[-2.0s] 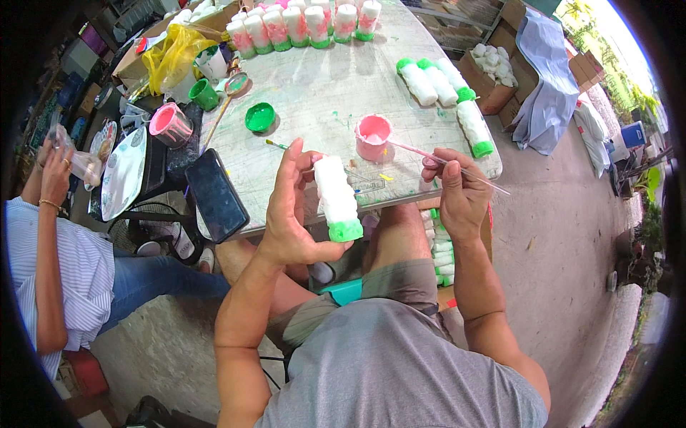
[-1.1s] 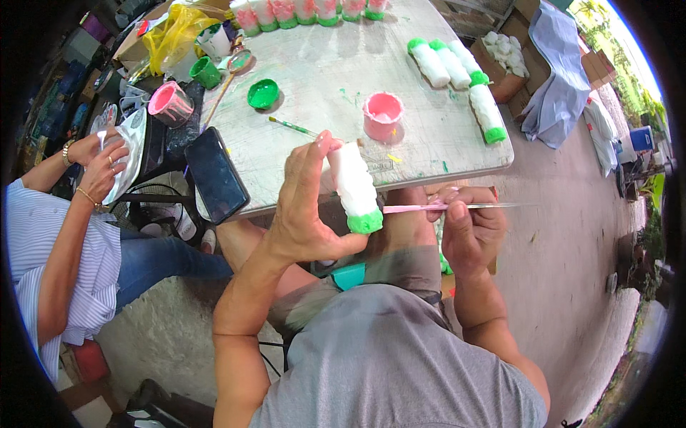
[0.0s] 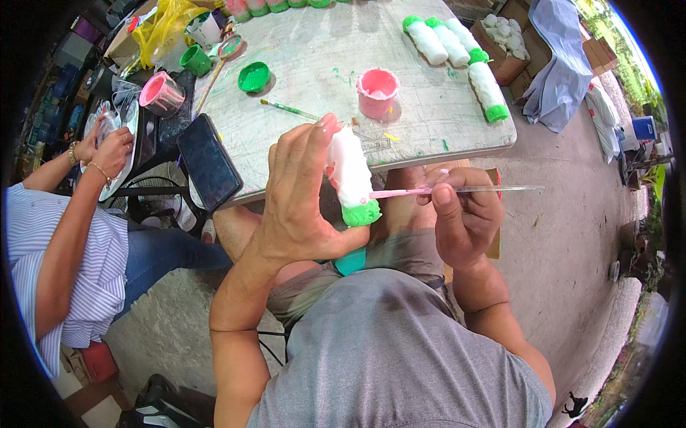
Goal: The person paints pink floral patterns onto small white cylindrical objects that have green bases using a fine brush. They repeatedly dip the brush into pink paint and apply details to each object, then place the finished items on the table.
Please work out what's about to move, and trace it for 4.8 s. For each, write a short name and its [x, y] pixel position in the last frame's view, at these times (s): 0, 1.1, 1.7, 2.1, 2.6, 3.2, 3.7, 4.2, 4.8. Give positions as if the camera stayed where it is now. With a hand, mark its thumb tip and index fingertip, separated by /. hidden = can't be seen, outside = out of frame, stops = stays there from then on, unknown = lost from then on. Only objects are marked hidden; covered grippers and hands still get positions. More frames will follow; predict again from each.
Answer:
pink paintbrush with clear handle: [454, 190] [450, 184] [445, 177] [451, 182] [453, 179] [445, 184] stops
left hand: [354, 209]/[333, 111] [353, 208]/[292, 110] [355, 208]/[306, 115] [357, 212]/[301, 116] [357, 216]/[296, 115] [354, 205]/[324, 120] [358, 212]/[322, 123] stops
right hand: [435, 191]/[437, 183] [451, 184]/[452, 176] [437, 174]/[439, 169] [444, 179]/[443, 173] [446, 178]/[448, 171] [440, 185]/[442, 178] stops

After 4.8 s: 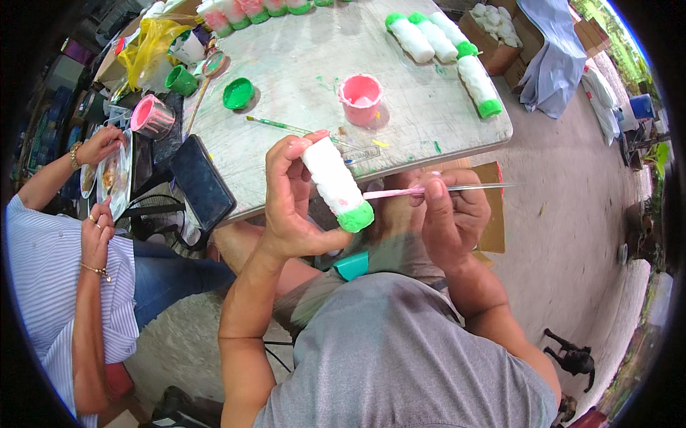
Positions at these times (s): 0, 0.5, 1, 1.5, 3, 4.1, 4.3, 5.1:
pink paintbrush with clear handle: [438, 189] [435, 221] [439, 219] [432, 211] [415, 158] [417, 158] [419, 163] [436, 167]
left hand: [351, 222]/[308, 141] [353, 221]/[314, 143] [351, 221]/[306, 139] [349, 223]/[301, 138] [342, 243]/[299, 145] unknown
right hand: [433, 188]/[433, 183] [417, 217]/[428, 208] [416, 213]/[433, 206] [424, 210]/[431, 202] [403, 146]/[404, 159] [410, 145]/[410, 156] [409, 150]/[409, 162] [427, 153]/[436, 155]

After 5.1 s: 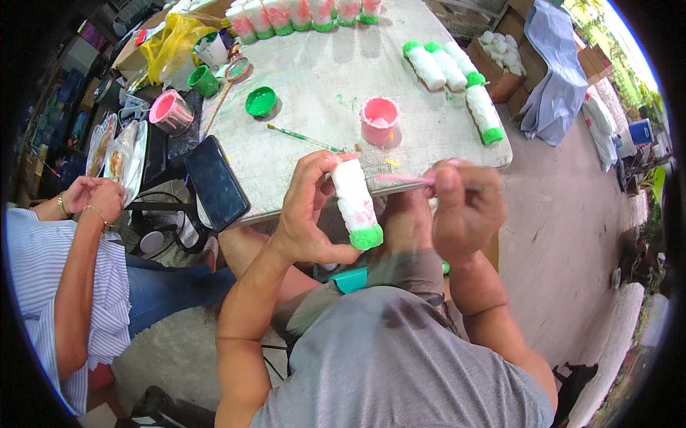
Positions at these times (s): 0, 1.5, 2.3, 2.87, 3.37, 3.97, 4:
white cylinder with green base: [357, 204] [360, 202] [360, 193] [358, 190] [359, 193] [363, 204] [364, 205]
pink paintbrush with clear handle: [445, 184] [482, 105] [449, 182] [477, 210] [463, 177] [448, 171] [446, 172]
left hand: [359, 242]/[340, 158] [360, 242]/[346, 155] [362, 236]/[343, 148] [362, 234]/[342, 145] [359, 234]/[346, 147] [358, 240]/[357, 154] [358, 241]/[357, 157]
right hand: [438, 171]/[445, 173] [480, 96]/[477, 101] [460, 175]/[452, 175] [491, 204]/[483, 204] [465, 169]/[455, 169] [432, 169]/[431, 172] [430, 169]/[430, 172]

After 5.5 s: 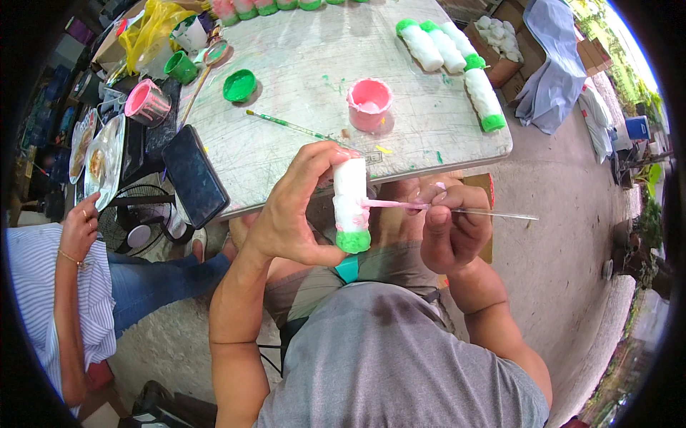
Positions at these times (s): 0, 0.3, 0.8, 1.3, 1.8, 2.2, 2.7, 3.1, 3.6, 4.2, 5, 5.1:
pink paintbrush with clear handle: [450, 210] [447, 210] [449, 212] [449, 193] [452, 210] [442, 194] [444, 187] [450, 197] [450, 228] [436, 190] [430, 178] [427, 175]
left hand: [342, 239]/[349, 152] [343, 239]/[347, 151] [346, 240]/[343, 153] [351, 242]/[344, 155] [350, 245]/[345, 156] [351, 246]/[345, 155] [351, 247]/[341, 155] [350, 245]/[343, 156] [352, 248]/[344, 155] [346, 239]/[331, 150] stops
right hand: [430, 210]/[436, 201] [426, 210]/[433, 201] [436, 211]/[438, 203] [433, 188]/[436, 188] [425, 202]/[435, 203] [436, 186]/[439, 186] [435, 179]/[437, 182] [435, 193]/[442, 188] [435, 227]/[439, 216] [438, 181]/[432, 183] [432, 166]/[427, 169] [429, 165]/[424, 168]

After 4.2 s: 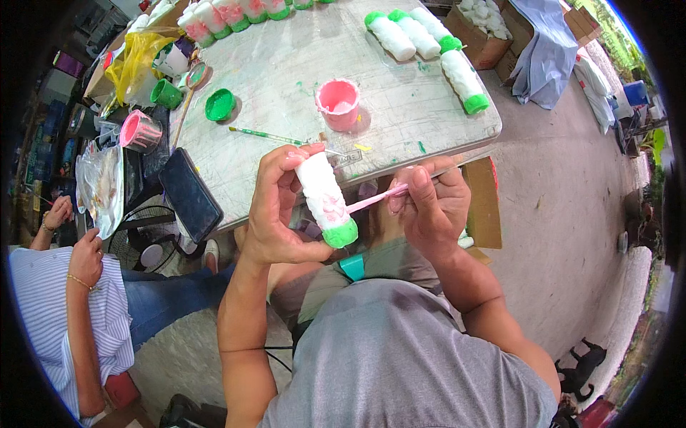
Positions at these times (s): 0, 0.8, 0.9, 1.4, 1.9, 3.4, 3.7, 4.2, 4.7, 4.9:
white cylinder with green base: [326, 200] [326, 203] [325, 202] [330, 202] [333, 202] [329, 173] stops
pink paintbrush with clear handle: [418, 182] [410, 170] [407, 167] [417, 171] [426, 184] [423, 178] [424, 174] [420, 170] [422, 172] [431, 183]
left hand: [337, 239]/[305, 156] [338, 242]/[304, 159] [337, 241]/[304, 160] [339, 237]/[310, 162] [338, 237]/[313, 160] [343, 208]/[294, 132] [342, 210]/[288, 127] [344, 214]/[291, 130] [339, 218]/[286, 129] [341, 216]/[284, 130]
right hand: [418, 172]/[414, 175] [410, 158]/[407, 162] [407, 157]/[404, 161] [406, 164]/[409, 166] [406, 176]/[411, 178] [409, 172]/[420, 168] [405, 167]/[419, 164] [407, 164]/[418, 161] [401, 166]/[414, 162] [402, 177]/[417, 171]

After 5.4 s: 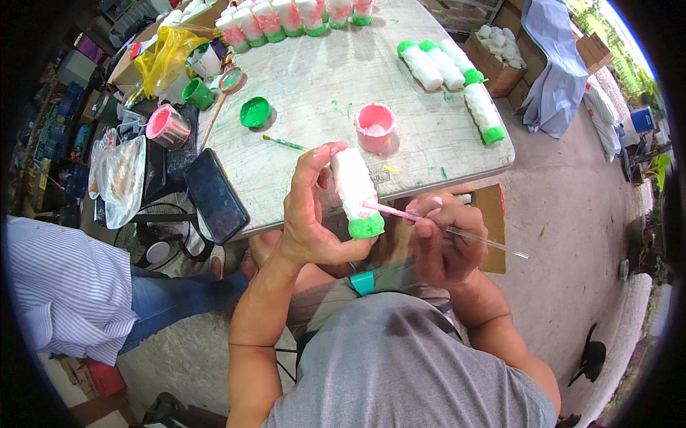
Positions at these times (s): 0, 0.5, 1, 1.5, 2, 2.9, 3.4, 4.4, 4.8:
pink paintbrush with clear handle: [446, 229] [446, 232] [448, 222] [443, 177] [452, 212] [448, 120] [455, 110] [447, 133] [479, 142]
left hand: [366, 229]/[326, 146] [368, 231]/[328, 146] [366, 232]/[330, 144] [367, 232]/[334, 146] [368, 235]/[334, 148] [370, 235]/[336, 147] stops
right hand: [418, 222]/[431, 213] [419, 225]/[433, 218] [427, 218]/[439, 208] [425, 173]/[434, 169] [425, 199]/[440, 192] [424, 127]/[428, 116] [441, 104]/[441, 107] [447, 129]/[439, 132] [478, 135]/[467, 133]

